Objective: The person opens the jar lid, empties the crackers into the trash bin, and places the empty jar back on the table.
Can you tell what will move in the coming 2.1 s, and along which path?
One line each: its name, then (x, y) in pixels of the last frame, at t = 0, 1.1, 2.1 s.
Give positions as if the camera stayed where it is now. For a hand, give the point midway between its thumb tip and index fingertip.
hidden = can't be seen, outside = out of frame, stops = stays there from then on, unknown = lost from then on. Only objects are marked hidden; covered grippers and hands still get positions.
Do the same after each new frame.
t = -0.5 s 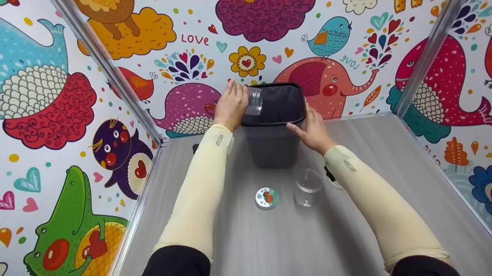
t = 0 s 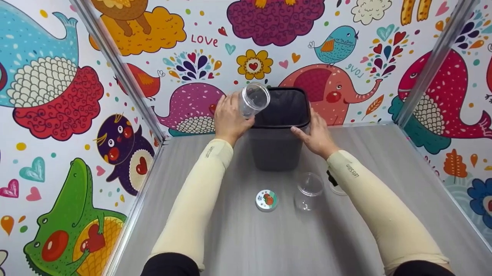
small clear plastic jar: (253, 101) (231, 171) (237, 189)
left hand: (246, 108) (232, 179) (236, 196)

